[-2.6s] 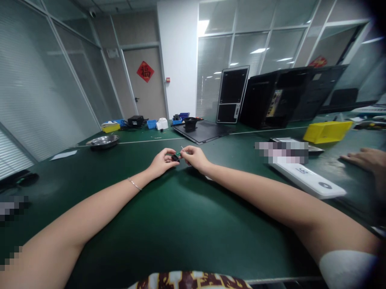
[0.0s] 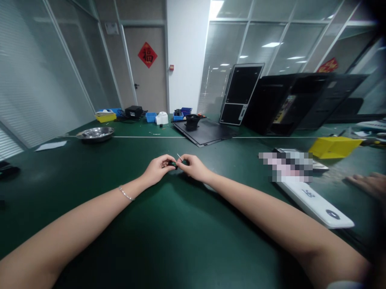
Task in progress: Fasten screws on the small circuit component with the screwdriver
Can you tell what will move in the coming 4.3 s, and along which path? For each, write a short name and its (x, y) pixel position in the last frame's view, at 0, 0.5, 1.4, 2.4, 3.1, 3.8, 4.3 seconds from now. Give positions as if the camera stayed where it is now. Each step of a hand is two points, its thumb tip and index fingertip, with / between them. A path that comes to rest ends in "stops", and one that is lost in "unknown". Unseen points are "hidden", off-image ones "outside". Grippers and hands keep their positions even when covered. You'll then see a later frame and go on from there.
left hand: (176, 168)/(176, 163) (175, 167)/(176, 163) (176, 164)/(175, 160) (172, 158)/(175, 156) (175, 160)/(178, 158) (174, 160)/(175, 158) (175, 163)/(176, 160)
right hand: (176, 163)/(178, 166) (176, 164)/(179, 166) (179, 164)/(178, 162) (184, 156)/(180, 161) (184, 161)/(180, 164) (186, 155)/(182, 160) (181, 162)/(178, 167)

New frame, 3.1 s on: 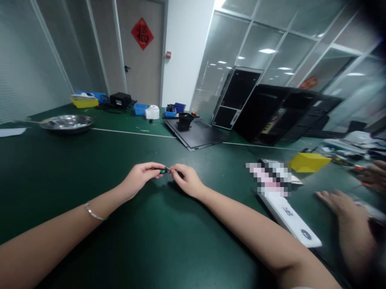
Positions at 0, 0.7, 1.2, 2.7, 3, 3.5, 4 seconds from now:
small black and green circuit component: (163, 171) (158, 168) (159, 171) (161, 177) (158, 170) (154, 163) (156, 164)
screwdriver with green and black handle: (174, 171) (176, 168) (174, 174) (172, 179) (172, 178) (173, 175) (173, 173)
left hand: (163, 171)/(166, 168) (162, 170)/(163, 167) (162, 174)/(163, 169) (160, 176)/(164, 175) (158, 167)/(157, 163) (157, 165)/(158, 160) (156, 165)/(160, 162)
right hand: (173, 172)/(168, 175) (175, 165)/(171, 169) (169, 173)/(166, 178) (168, 178)/(165, 183) (168, 177)/(165, 181) (169, 176)/(167, 177) (170, 174)/(162, 168)

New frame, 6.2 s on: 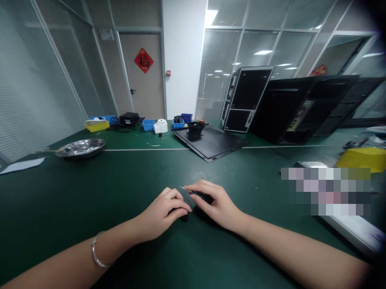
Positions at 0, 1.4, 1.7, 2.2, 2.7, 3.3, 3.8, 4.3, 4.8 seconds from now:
small black and green circuit component: (185, 217) (180, 198) (185, 204) (185, 203) (184, 200) (183, 204) (180, 200) (177, 190) (176, 191)
screwdriver with green and black handle: (195, 193) (197, 194) (199, 198) (197, 199) (196, 201) (196, 202) (198, 197) stops
left hand: (186, 210)/(192, 215) (182, 205)/(183, 192) (187, 213)/(188, 194) (191, 213)/(188, 196) (189, 203)/(188, 197) (185, 206)/(187, 198) (183, 203)/(183, 191) (174, 187)/(180, 186) (179, 193)/(182, 187)
right hand: (193, 196)/(184, 189) (195, 203)/(191, 192) (194, 206)/(191, 194) (193, 208)/(188, 197) (189, 207)/(184, 195) (188, 210)/(182, 197) (192, 202)/(186, 194) (192, 198)/(183, 189) (191, 199)/(181, 192)

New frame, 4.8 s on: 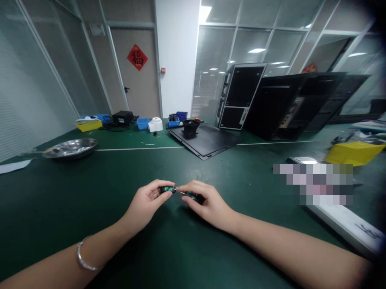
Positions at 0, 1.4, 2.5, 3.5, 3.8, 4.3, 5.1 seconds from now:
left hand: (173, 192)/(175, 186) (173, 194)/(175, 187) (174, 194)/(176, 188) (175, 194)/(177, 187) (170, 187)/(171, 180) (168, 183)/(170, 183) (169, 187)/(166, 183)

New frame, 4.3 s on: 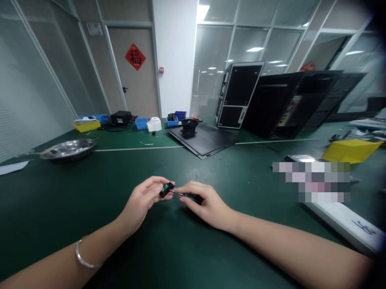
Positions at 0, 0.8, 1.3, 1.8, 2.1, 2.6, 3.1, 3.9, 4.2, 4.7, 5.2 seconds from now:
small black and green circuit component: (167, 189) (166, 187) (168, 191) (168, 191) (169, 192) (168, 190) (176, 206) (173, 206) (171, 204) (172, 196) (176, 199)
screwdriver with green and black handle: (188, 195) (188, 193) (188, 194) (189, 195) (189, 195) (189, 195) (189, 193) (188, 193) (187, 199) (193, 189) (191, 197)
left hand: (166, 183)/(169, 183) (167, 187)/(164, 182) (171, 189)/(170, 186) (171, 190)/(170, 186) (171, 191)/(171, 187) (169, 188)/(170, 185) (177, 204)/(180, 204) (183, 217)/(175, 201) (173, 206)/(176, 200) (173, 202)/(177, 189) (179, 209)/(178, 193)
right hand: (182, 200)/(172, 193) (182, 197)/(174, 190) (181, 197)/(173, 191) (182, 198)/(173, 192) (182, 198)/(172, 192) (182, 197)/(173, 192) (184, 195)/(175, 189) (184, 196)/(182, 192) (187, 209)/(182, 198) (186, 194)/(189, 189) (182, 203)/(185, 197)

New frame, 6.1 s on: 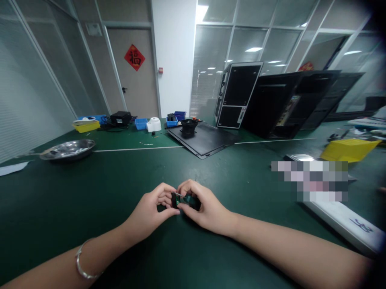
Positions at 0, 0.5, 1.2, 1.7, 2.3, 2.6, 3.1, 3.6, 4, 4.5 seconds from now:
small black and green circuit component: (176, 201) (176, 200) (172, 199) (167, 191) stops
screwdriver with green and black handle: (189, 200) (188, 200) (189, 197) (188, 191) (188, 194) stops
left hand: (180, 211)/(178, 196) (180, 209)/(179, 196) (174, 199)/(174, 195) (170, 194)/(174, 186) (169, 193)/(174, 188) (171, 193)/(174, 189) stops
right hand: (183, 205)/(183, 199) (184, 207)/(182, 201) (183, 201)/(183, 198) (184, 196)/(176, 187) (183, 198)/(174, 191) stops

